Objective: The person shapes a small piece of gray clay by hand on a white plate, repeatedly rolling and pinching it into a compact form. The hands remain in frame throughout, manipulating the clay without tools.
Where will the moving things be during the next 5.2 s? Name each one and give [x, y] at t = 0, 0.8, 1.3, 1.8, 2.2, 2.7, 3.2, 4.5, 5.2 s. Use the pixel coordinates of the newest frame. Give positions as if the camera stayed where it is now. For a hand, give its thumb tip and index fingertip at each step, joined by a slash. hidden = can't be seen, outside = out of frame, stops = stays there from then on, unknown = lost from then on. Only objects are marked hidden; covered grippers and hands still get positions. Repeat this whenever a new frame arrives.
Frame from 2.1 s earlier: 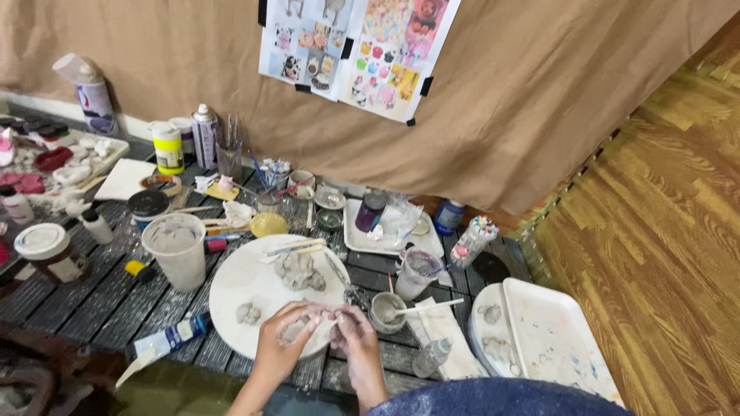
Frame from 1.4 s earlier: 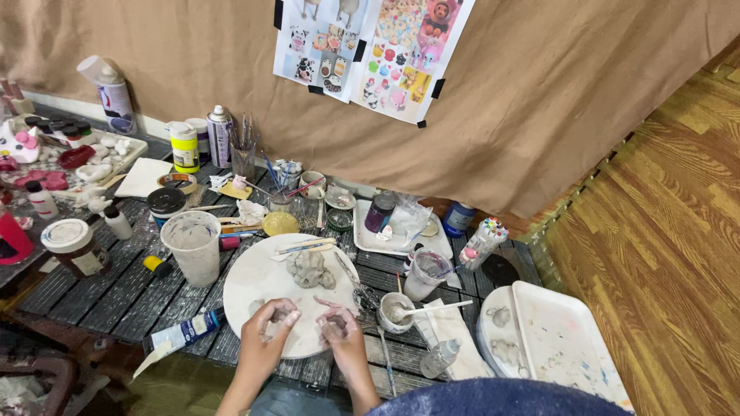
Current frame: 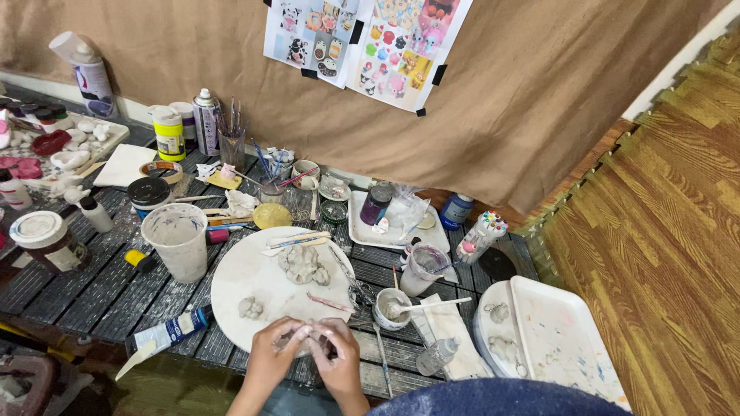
small gray clay piece: [310, 329] hidden hidden [304, 313] [298, 318] [316, 326] [316, 329] [318, 325] [323, 330]
left hand: [306, 333]/[305, 328] [308, 335]/[309, 319] [305, 330]/[304, 313] [304, 322]/[307, 304] [298, 329]/[303, 312] [315, 334]/[319, 317] [319, 338]/[323, 325] [315, 338]/[318, 315] [317, 338]/[317, 319]
right hand: [311, 342]/[316, 328] [345, 329]/[347, 323] [351, 332]/[350, 321] [357, 318]/[354, 308] [355, 319]/[354, 310] [351, 326]/[353, 314] [347, 335]/[350, 322] [340, 331]/[339, 320] [333, 333]/[329, 326]

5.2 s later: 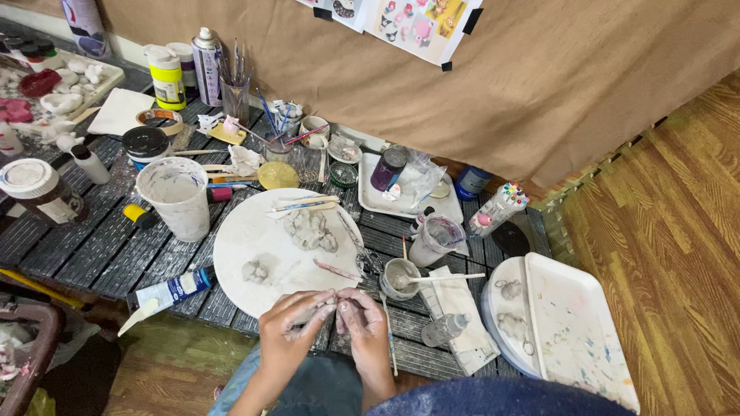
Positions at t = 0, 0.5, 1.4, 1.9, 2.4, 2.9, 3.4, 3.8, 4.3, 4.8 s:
right hand: [343, 304]/[339, 295] [341, 309]/[342, 299] [359, 308]/[357, 296] [359, 312]/[359, 307] [364, 313]/[358, 303] [361, 308]/[357, 295] [366, 305]/[357, 299] [362, 306]/[359, 291] [348, 311]/[350, 298] [344, 315]/[343, 304]

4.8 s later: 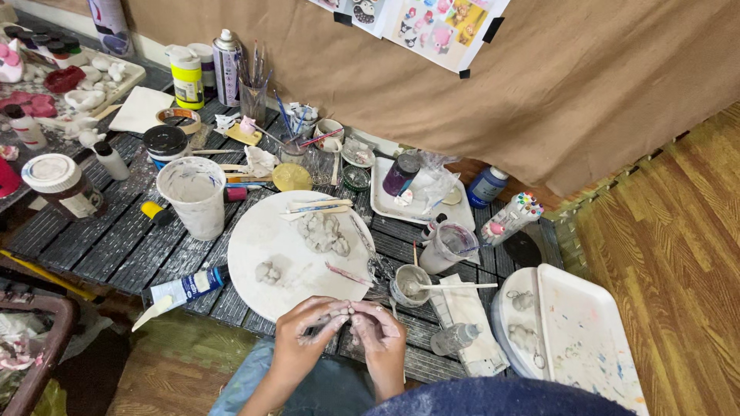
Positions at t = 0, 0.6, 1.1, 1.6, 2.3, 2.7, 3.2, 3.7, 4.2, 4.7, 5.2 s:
small gray clay piece: [349, 311] [306, 303] [269, 279] [272, 278] [282, 285] [335, 311] [339, 313] [339, 315] [339, 315] [308, 307] [329, 323]
pink sculpting tool: [349, 275] [349, 275] [349, 275] [349, 275] [349, 275] [349, 275] [349, 275] [349, 275] [349, 275] [346, 283] [341, 325]
left hand: [340, 321]/[343, 304] [305, 310]/[302, 297] [273, 284]/[263, 276] [276, 283]/[266, 275] [284, 291]/[277, 285] [328, 322]/[328, 302] [332, 323]/[334, 308] [333, 324]/[331, 309] [335, 325]/[333, 310] [310, 312]/[311, 300] [327, 330]/[331, 316]
right hand: [356, 319]/[355, 307] [341, 300]/[339, 292] [314, 307]/[314, 300] [316, 307]/[318, 299] [332, 307]/[329, 299] [344, 316]/[342, 306] [347, 318]/[347, 309] [350, 319]/[348, 311] [349, 319]/[349, 311] [340, 281]/[347, 274] [344, 329]/[338, 328]

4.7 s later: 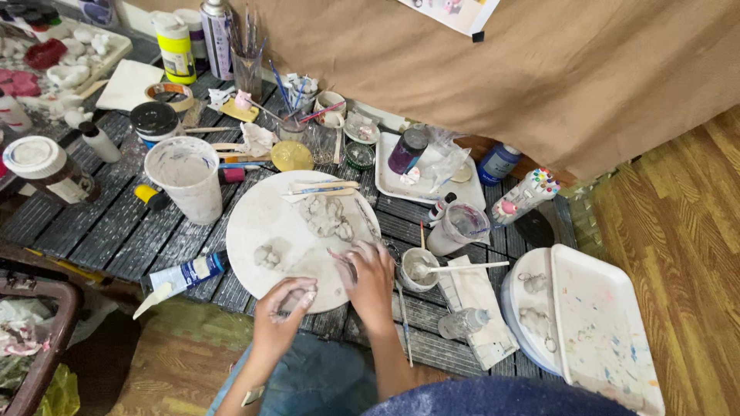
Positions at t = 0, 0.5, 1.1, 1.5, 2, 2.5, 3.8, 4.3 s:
small gray clay piece: [310, 290] [332, 306] [333, 308] stops
pink sculpting tool: [349, 265] [344, 308] [346, 312] [352, 317] [352, 318] [352, 317] [352, 318] hidden
left hand: [311, 296]/[313, 283] [330, 314]/[334, 299] [332, 315]/[336, 304] stops
right hand: [342, 264]/[349, 256] [347, 314]/[341, 311] [350, 318]/[343, 309] [351, 321]/[344, 313] [349, 323]/[343, 313] [352, 322]/[344, 313] [352, 320]/[345, 315] [366, 309]/[359, 309]

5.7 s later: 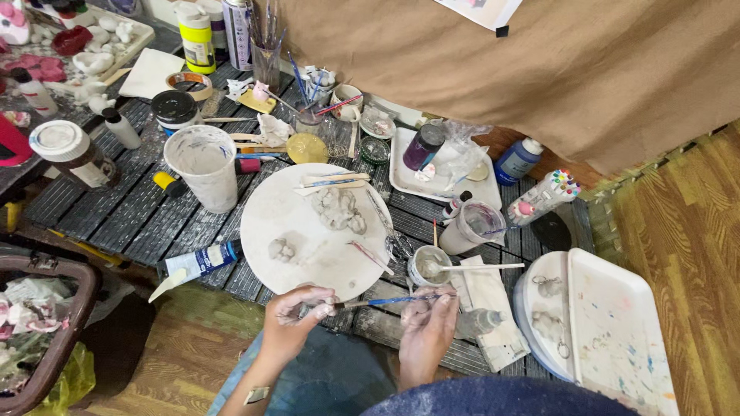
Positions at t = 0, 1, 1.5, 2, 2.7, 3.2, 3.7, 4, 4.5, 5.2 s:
small gray clay piece: [333, 305] [334, 302] [327, 292] [318, 286] [351, 305] [355, 308] [356, 306] [356, 309] [357, 315] [360, 319]
blue paintbrush: [391, 300] [395, 297] [503, 234] [496, 229] stops
tiny gray clay ball: [353, 284] [353, 284] [353, 284] [356, 282] [360, 303] hidden hidden hidden hidden hidden
left hand: [330, 310]/[332, 293] [332, 311]/[335, 298] [325, 301]/[326, 287] [316, 295]/[317, 279] [348, 314]/[350, 299] [351, 315]/[352, 300] [352, 315]/[348, 305] [353, 318]/[353, 307] [351, 323]/[353, 308] [356, 326]/[355, 313]
right hand: [450, 298]/[442, 289] [455, 295]/[448, 286] [518, 233]/[522, 230] [356, 292]/[357, 279] [373, 300]/[365, 295] [363, 312]/[360, 303] [363, 312]/[361, 303] [362, 312]/[359, 306] [363, 317]/[366, 309] [366, 321]/[368, 312]

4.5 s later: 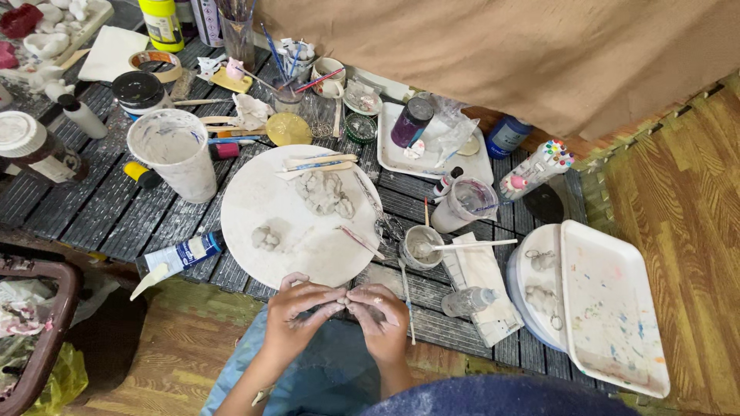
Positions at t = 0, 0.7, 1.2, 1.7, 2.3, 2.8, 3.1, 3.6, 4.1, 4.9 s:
small gray clay piece: [345, 300] [348, 305] [348, 302] [352, 308] [355, 314] [357, 318] [356, 322] [356, 325] [356, 328] [353, 316]
left hand: [338, 309]/[340, 294] [343, 312]/[342, 300] [344, 310]/[342, 300] [345, 316]/[345, 305] [351, 325]/[354, 307] [352, 333]/[352, 315] [350, 335]/[354, 317] [352, 337]/[354, 317] [351, 338]/[353, 322] [350, 326]/[348, 311]
right hand: [351, 302]/[353, 294] [354, 306]/[356, 297] [361, 307]/[358, 292] [362, 307]/[356, 301] [361, 315]/[364, 306] [359, 323]/[357, 309] [358, 325]/[355, 308] [360, 322]/[357, 306] stops

